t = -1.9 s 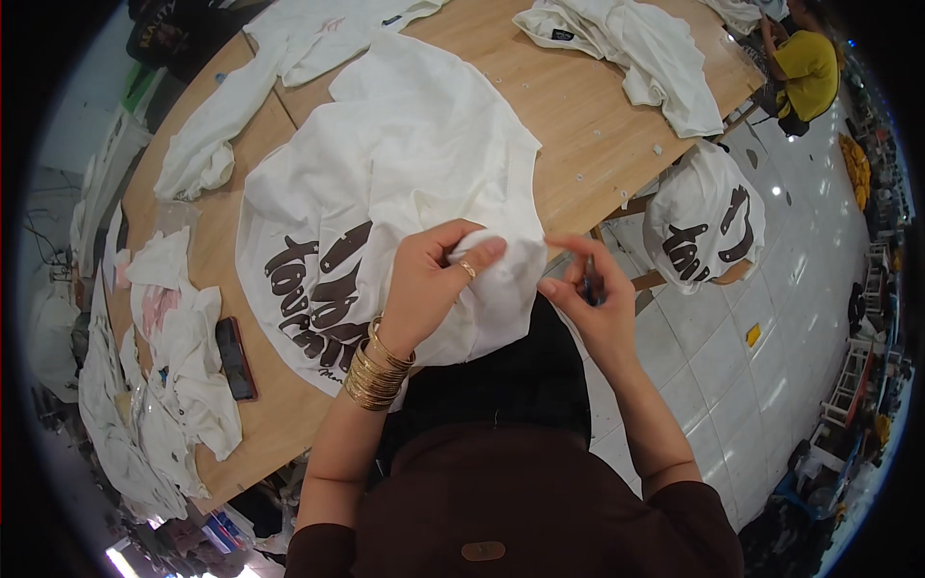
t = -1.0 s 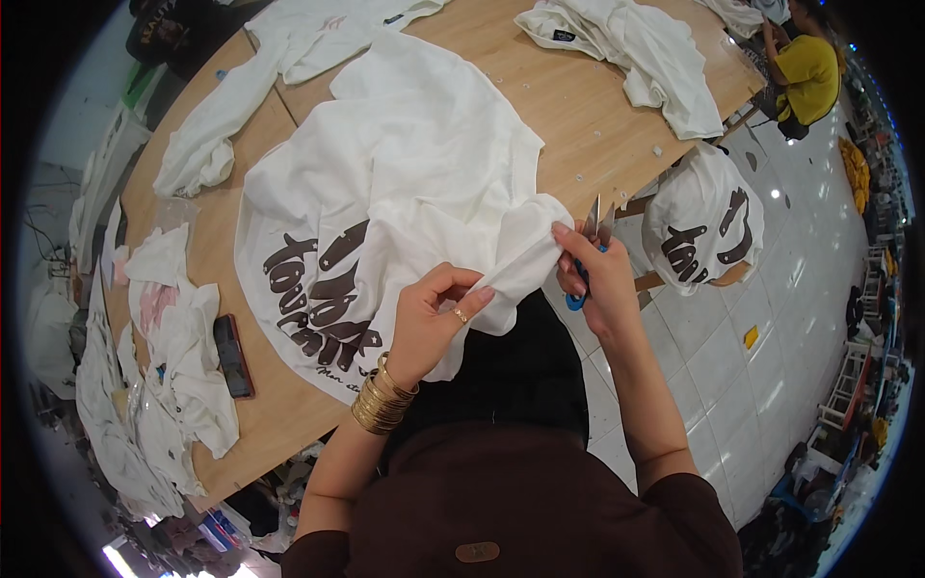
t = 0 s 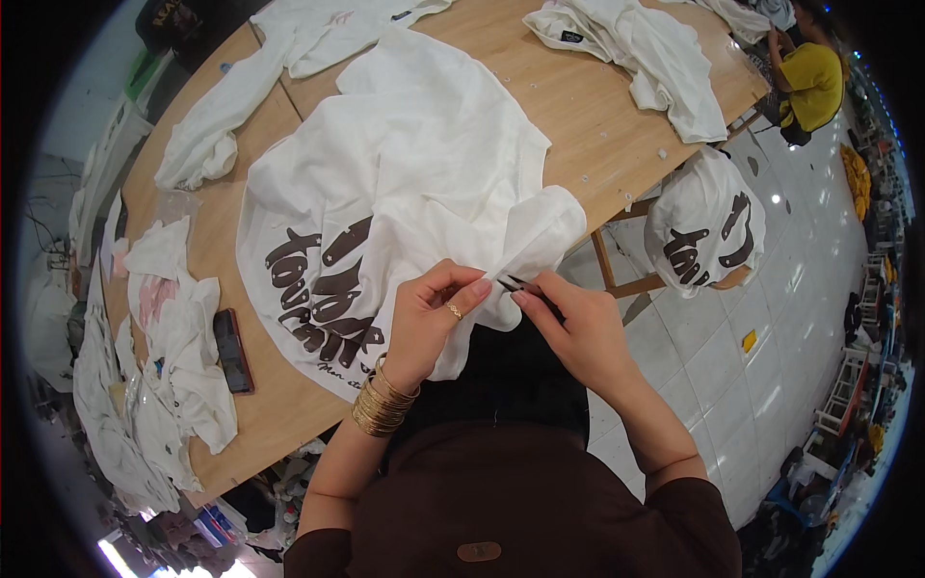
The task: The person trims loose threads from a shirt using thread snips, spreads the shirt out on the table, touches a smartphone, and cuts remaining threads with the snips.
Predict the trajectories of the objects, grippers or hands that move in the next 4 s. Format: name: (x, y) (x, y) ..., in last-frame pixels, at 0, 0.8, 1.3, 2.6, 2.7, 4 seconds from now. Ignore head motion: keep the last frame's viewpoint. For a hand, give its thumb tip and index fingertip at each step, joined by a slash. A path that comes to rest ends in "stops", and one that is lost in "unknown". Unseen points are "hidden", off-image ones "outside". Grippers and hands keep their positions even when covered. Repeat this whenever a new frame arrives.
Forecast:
blue-handled thread snips: (535, 293) (527, 292) (527, 289) (544, 274) stops
right hand: (519, 298)/(537, 300) (519, 294)/(540, 299) (511, 295)/(527, 283) (524, 279)/(550, 279) stops

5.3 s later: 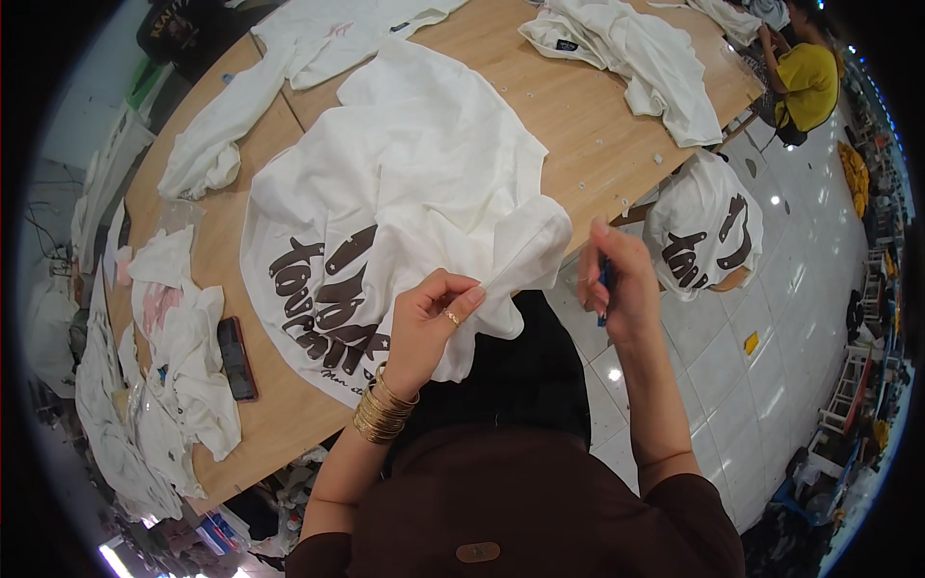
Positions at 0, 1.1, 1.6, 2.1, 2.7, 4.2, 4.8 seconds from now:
blue-handled thread snips: (604, 282) (585, 246) (523, 305) (521, 304) (511, 301) (533, 300) (535, 299)
right hand: (595, 224)/(594, 276) (557, 233)/(576, 224) (508, 312)/(522, 296) (505, 310)/(521, 296) (501, 309)/(514, 300) (517, 304)/(536, 293) (518, 304)/(539, 295)

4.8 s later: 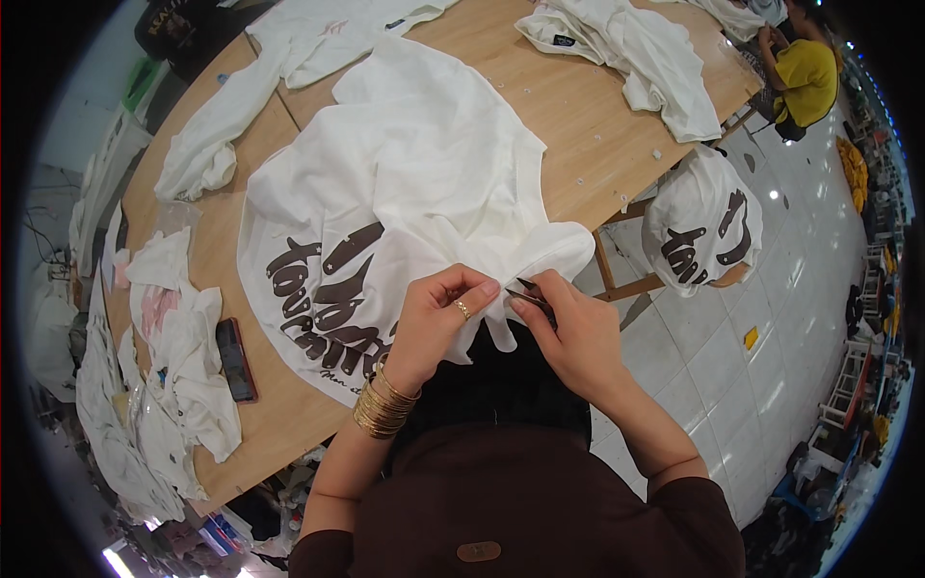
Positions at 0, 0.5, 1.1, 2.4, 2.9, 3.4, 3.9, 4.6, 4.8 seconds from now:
right hand: (517, 302)/(537, 293) (520, 298)/(539, 294) (526, 304)/(539, 299) (527, 301)/(539, 297) (520, 301)/(529, 293) (525, 300)/(538, 295) (520, 302)/(531, 295) (519, 299)/(533, 296) (515, 293)/(529, 312)

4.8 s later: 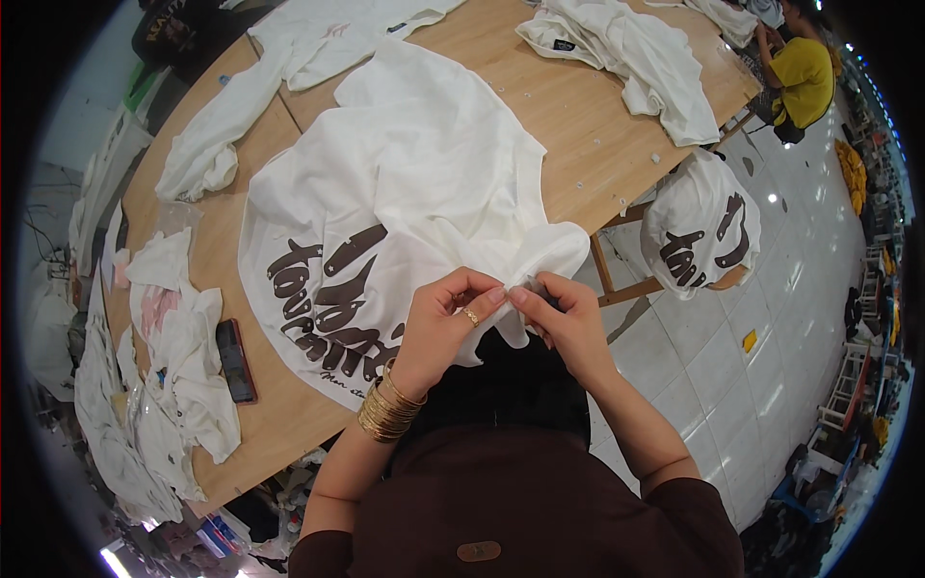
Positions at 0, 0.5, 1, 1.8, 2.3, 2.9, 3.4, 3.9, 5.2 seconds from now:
blue-handled thread snips: (546, 303) (554, 323) (583, 295) (590, 259) (545, 294) (517, 314) (502, 341) (501, 337) (509, 317)
left hand: (498, 294)/(501, 294) (501, 295)/(500, 296) (494, 298)/(498, 298) (457, 309)/(468, 312) (450, 299)/(470, 300) (447, 292)/(472, 285) (448, 290)/(466, 265) (446, 290)/(459, 257) (454, 297)/(466, 259)
right hand: (515, 294)/(528, 314) (537, 285)/(545, 321) (556, 281)/(567, 273) (546, 254)/(552, 257) (519, 300)/(540, 268) (503, 323)/(519, 308) (491, 355)/(506, 339) (499, 354)/(511, 342) (504, 329)/(531, 326)

